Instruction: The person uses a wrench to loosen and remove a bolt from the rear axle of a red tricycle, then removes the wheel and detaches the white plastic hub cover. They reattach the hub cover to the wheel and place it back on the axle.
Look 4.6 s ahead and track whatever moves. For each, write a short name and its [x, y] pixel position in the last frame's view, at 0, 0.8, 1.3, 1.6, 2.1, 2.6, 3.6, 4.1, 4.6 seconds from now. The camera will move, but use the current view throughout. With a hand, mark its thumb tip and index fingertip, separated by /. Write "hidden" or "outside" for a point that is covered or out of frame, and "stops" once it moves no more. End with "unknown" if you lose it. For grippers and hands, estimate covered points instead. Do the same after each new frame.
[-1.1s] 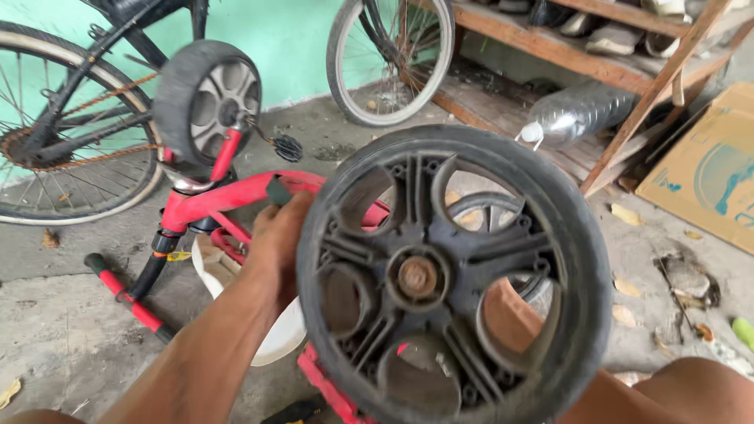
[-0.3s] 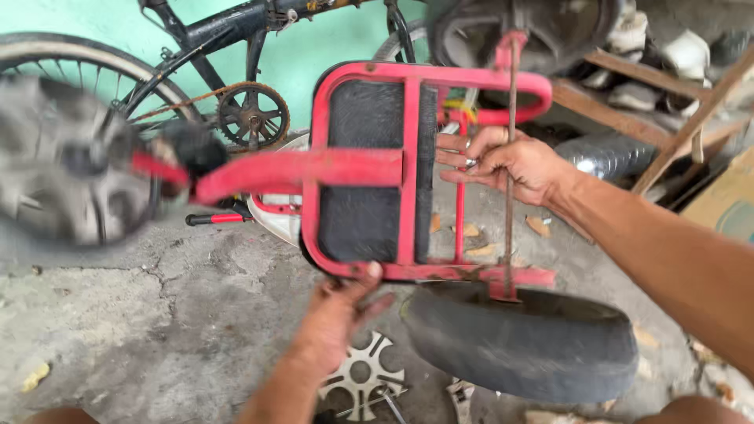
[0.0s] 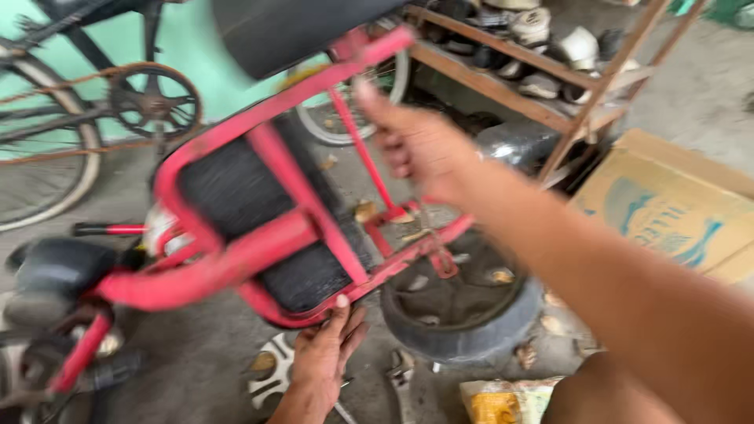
red tricycle: [253, 247] [279, 301] [283, 304] [278, 302] [280, 283] [283, 299] stops
white plastic hub cover: hidden [465, 126] [433, 178] [419, 190] [404, 192] [416, 194] [413, 163] [404, 178] [406, 187]
left hand: [344, 301]/[348, 301] [219, 281]/[232, 280] [223, 295]/[226, 301] [219, 251]/[181, 261] [358, 160]/[353, 159] [380, 156]/[349, 155] [386, 130]/[378, 136] [382, 142]/[377, 147] [412, 209]/[377, 206]
right hand: [372, 93]/[396, 130] [466, 221]/[465, 254] [429, 258]/[425, 259] [410, 270]/[412, 270] [527, 197]/[514, 203] [421, 158]/[429, 158] [402, 130]/[431, 137] [435, 186]/[456, 184] [436, 191]/[459, 197]

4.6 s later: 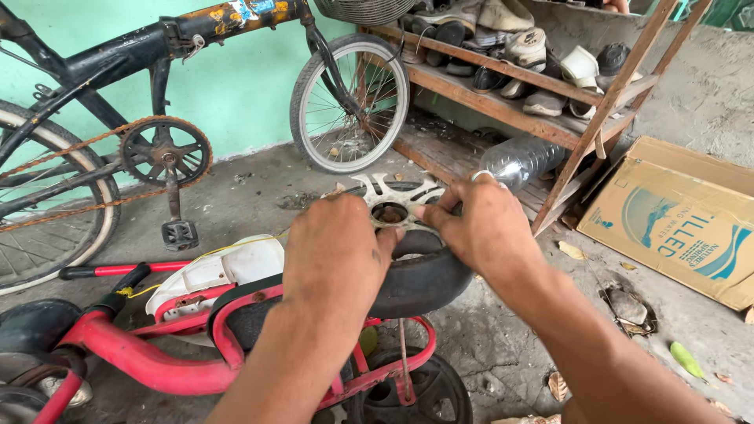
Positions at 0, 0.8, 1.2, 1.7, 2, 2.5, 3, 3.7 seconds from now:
white plastic hub cover: [390, 212] [390, 196] [397, 187] [395, 183] [401, 180] [405, 154] [364, 148] [215, 378]
left hand: [397, 236]/[362, 236] [384, 215]/[378, 222] [375, 188]/[363, 215] [370, 177]/[359, 208] [382, 169]/[361, 203] [380, 130]/[381, 166] [323, 133]/[342, 166] [138, 382]/[175, 411]
right hand: [420, 214]/[444, 216] [413, 210]/[432, 212] [422, 197]/[435, 211] [418, 189]/[423, 209] [424, 192]/[427, 211] [444, 174]/[430, 178] [407, 174]/[401, 181] [266, 404]/[254, 379]

